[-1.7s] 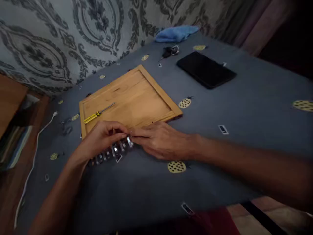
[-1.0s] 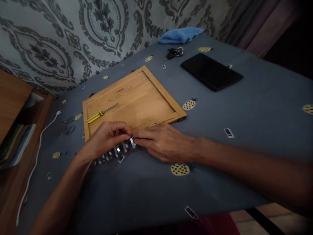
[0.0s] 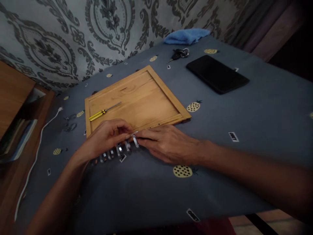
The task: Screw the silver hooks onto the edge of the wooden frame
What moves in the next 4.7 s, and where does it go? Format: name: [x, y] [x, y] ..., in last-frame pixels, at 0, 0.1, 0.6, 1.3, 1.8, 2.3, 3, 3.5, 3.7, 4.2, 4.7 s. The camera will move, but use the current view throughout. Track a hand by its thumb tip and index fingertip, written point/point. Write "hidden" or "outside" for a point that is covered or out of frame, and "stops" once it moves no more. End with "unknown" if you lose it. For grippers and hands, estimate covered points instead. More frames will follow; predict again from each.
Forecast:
yellow and black screwdriver: [104, 112] [104, 112] [104, 112] [104, 112] [104, 112] [104, 112] [104, 112] [103, 112] [103, 112] [92, 107] [80, 115]
left hand: [132, 135]/[132, 135] [133, 136]/[133, 134] [132, 141]/[132, 136] [130, 139]/[134, 140] [131, 139]/[135, 139] [130, 139]/[135, 138] [129, 138]/[134, 138] [95, 114]/[97, 114] [98, 118]/[98, 117] [88, 109]/[87, 109] [74, 101]/[70, 100]

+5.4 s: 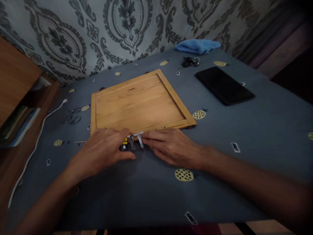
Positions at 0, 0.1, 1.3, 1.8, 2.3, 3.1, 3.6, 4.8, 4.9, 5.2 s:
yellow and black screwdriver: [125, 142] [126, 142] hidden hidden [162, 124] [145, 122] [146, 115] [145, 111] [146, 109] [142, 107]

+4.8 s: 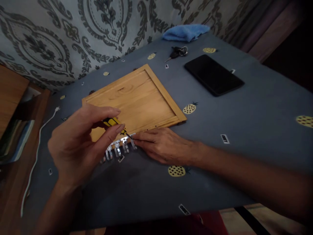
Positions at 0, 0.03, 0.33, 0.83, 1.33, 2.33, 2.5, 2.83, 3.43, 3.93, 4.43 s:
yellow and black screwdriver: [118, 127] [119, 125] [117, 124] [113, 123] [114, 123] [114, 127] [113, 126] [107, 124] [112, 124] [114, 122] [116, 123]
left hand: [120, 126]/[120, 108] [119, 127]/[120, 108] [120, 126]/[121, 112] [119, 125]/[117, 112] [117, 123]/[115, 110] [116, 129]/[124, 115] [118, 128]/[125, 114] [109, 125]/[109, 104] [113, 126]/[117, 108] [119, 125]/[121, 110] [119, 126]/[122, 111]

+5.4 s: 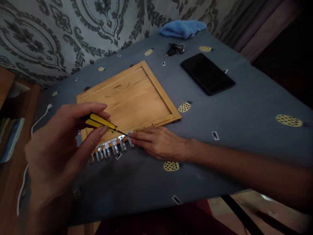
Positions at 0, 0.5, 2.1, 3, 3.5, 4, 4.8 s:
yellow and black screwdriver: [108, 125] [114, 125] hidden [115, 126] [116, 127] [113, 128] [119, 128]
left hand: [105, 126]/[106, 106] [112, 126]/[119, 110] unknown

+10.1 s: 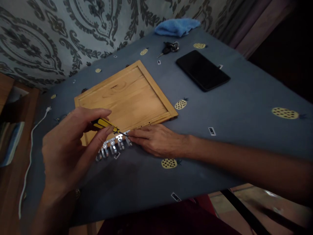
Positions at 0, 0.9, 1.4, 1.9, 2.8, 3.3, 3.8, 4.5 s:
yellow and black screwdriver: [111, 127] [112, 126] [109, 126] [109, 126] [109, 127] [111, 127] [114, 128] [116, 131]
left hand: [106, 127]/[112, 113] [108, 128]/[115, 110] [103, 126]/[105, 111] unknown

